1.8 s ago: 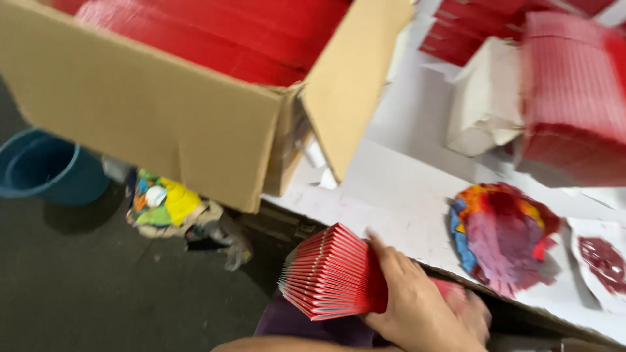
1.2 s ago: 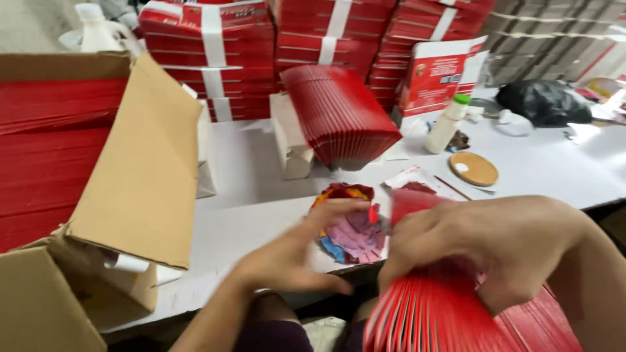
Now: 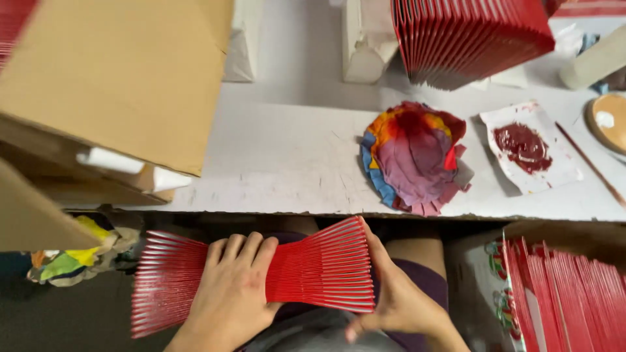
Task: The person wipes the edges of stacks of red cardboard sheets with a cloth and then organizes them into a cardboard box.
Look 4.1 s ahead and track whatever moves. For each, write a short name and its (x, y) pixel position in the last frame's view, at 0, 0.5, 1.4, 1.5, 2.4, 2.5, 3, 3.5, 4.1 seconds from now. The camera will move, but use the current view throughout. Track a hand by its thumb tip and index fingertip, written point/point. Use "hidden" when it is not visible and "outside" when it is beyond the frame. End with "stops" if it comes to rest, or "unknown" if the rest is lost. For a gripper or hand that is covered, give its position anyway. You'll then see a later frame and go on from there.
stack of red cardboard sheets: (252, 277) (244, 271) (160, 301) (151, 324) (189, 323) (205, 317) (229, 304) (207, 310) (245, 307)
multicolored cloth: (414, 158) (414, 158) (339, 169) (185, 294) (261, 296) (268, 266) (297, 272) (300, 295) (296, 278)
left hand: (278, 310)/(274, 239) (301, 294)/(285, 229) (109, 339)/(173, 249) outside/(184, 257) (161, 339)/(208, 272) (171, 341)/(223, 271) (184, 325)/(239, 260) (198, 312)/(254, 244) (216, 307)/(257, 258)
right hand: (346, 340)/(362, 220) (323, 286)/(337, 220) (372, 176)/(362, 157) (256, 258)/(244, 212) (239, 276)/(227, 266) (246, 250)/(238, 255) (282, 246)/(269, 244) (288, 316)/(267, 269) (265, 264)/(252, 254)

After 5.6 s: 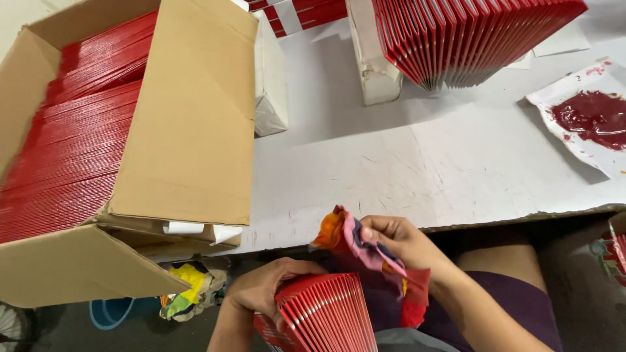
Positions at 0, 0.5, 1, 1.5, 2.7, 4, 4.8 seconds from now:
stack of red cardboard sheets: (318, 315) (325, 323) (328, 318) (321, 339) (319, 306) (301, 346) (303, 350)
multicolored cloth: (372, 256) (355, 274) (351, 272) (328, 306) (460, 242) (404, 310) (409, 314)
left hand: (281, 340)/(331, 279) (290, 328)/(326, 271) (294, 325)/(328, 273) (299, 321)/(324, 269) (376, 322)/(327, 249) outside/(352, 278) outside/(357, 286)
right hand: (362, 231)/(352, 240) (335, 256)/(330, 248) (333, 257)/(327, 257) (306, 302)/(301, 282) (457, 186)/(450, 181) (407, 298)/(421, 298) (396, 285)/(412, 283)

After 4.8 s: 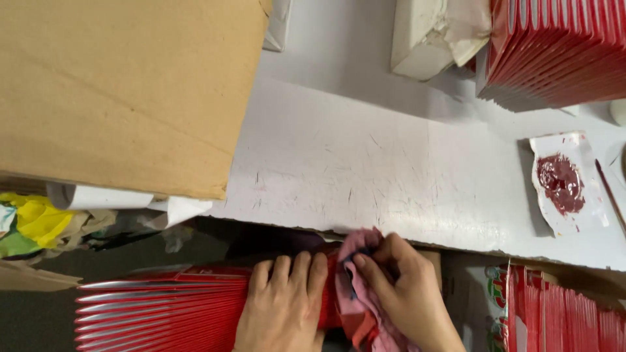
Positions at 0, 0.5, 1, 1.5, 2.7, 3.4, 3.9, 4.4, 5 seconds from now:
stack of red cardboard sheets: (230, 305) (237, 305) (228, 303) (226, 309) (231, 307) (231, 306) (232, 303) (239, 301) (245, 299)
multicolored cloth: (364, 291) (391, 271) (364, 302) (363, 302) (395, 288) (372, 296) (373, 291) (372, 282) (389, 276)
left hand: (316, 319)/(317, 248) (323, 328)/(317, 251) (316, 326)/(313, 244) (314, 316)/(308, 237) (322, 314)/(311, 241) (321, 316)/(314, 244) (324, 323)/(317, 246) (321, 327)/(318, 253) (326, 318)/(319, 262)
right hand: (360, 260)/(376, 262) (405, 228)/(403, 237) (363, 282)/(379, 287) (357, 303)/(373, 275) (384, 259)/(379, 247) (364, 278)/(365, 252) (365, 276)/(366, 251) (368, 262)/(368, 245) (384, 253)/(379, 239)

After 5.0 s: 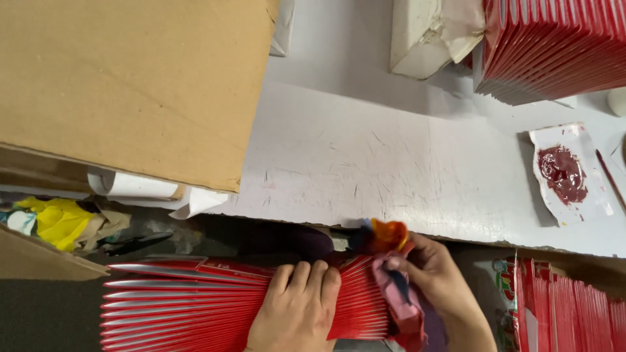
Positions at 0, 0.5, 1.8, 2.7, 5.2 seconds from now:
stack of red cardboard sheets: (254, 306) (252, 303) (250, 304) (243, 297) (174, 262)
multicolored cloth: (394, 282) (400, 278) (414, 276) (396, 318) (434, 186)
left hand: (334, 324)/(325, 269) (356, 340)/(324, 273) (329, 333)/(322, 260) (323, 308)/(314, 250) (137, 286)/(155, 206)
right hand: (389, 259)/(383, 245) (399, 255)/(392, 250) (422, 242)/(415, 231) (379, 310)/(378, 304) (441, 217)/(451, 208)

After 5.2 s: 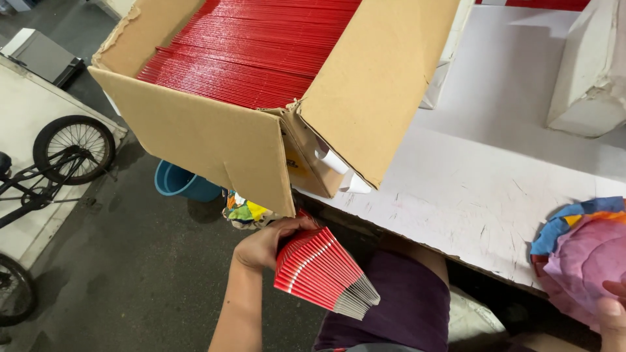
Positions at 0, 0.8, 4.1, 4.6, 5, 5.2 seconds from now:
stack of red cardboard sheets: (318, 269) (320, 270) outside outside (618, 44) (613, 49)
multicolored cloth: (587, 259) (585, 262) (584, 290) stops
left hand: (295, 279)/(313, 228) (294, 281)/(314, 226) outside outside outside outside
right hand: (604, 298)/(624, 293) (600, 305)/(613, 294) outside outside outside outside

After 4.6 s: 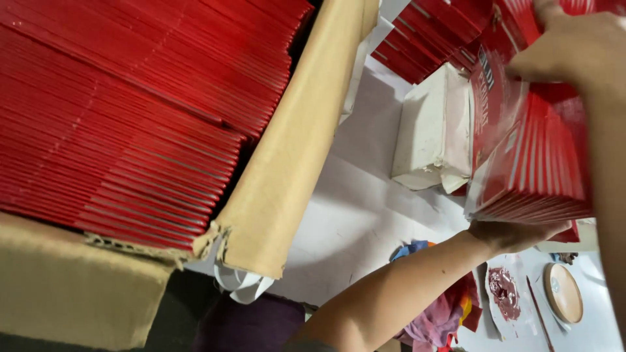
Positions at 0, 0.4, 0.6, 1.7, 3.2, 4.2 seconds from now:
stack of red cardboard sheets: (533, 132) (529, 128) (529, 134) (557, 125) outside outside
stack of red cardboard sheets: (465, 123) (465, 123) (465, 123) (465, 123) (478, 170) (447, 140)
left hand: (572, 222)/(584, 212) (572, 240)/(572, 227) (560, 256)/(547, 222) (536, 260)/(537, 235) (475, 188)/(447, 163) (531, 121)/(499, 76)
right hand: (526, 72)/(553, 0) (517, 95)/(564, 17) (515, 101)/(566, 27) (467, 72)/(493, 9) (560, 184)/(586, 190) (611, 165)/(609, 148)

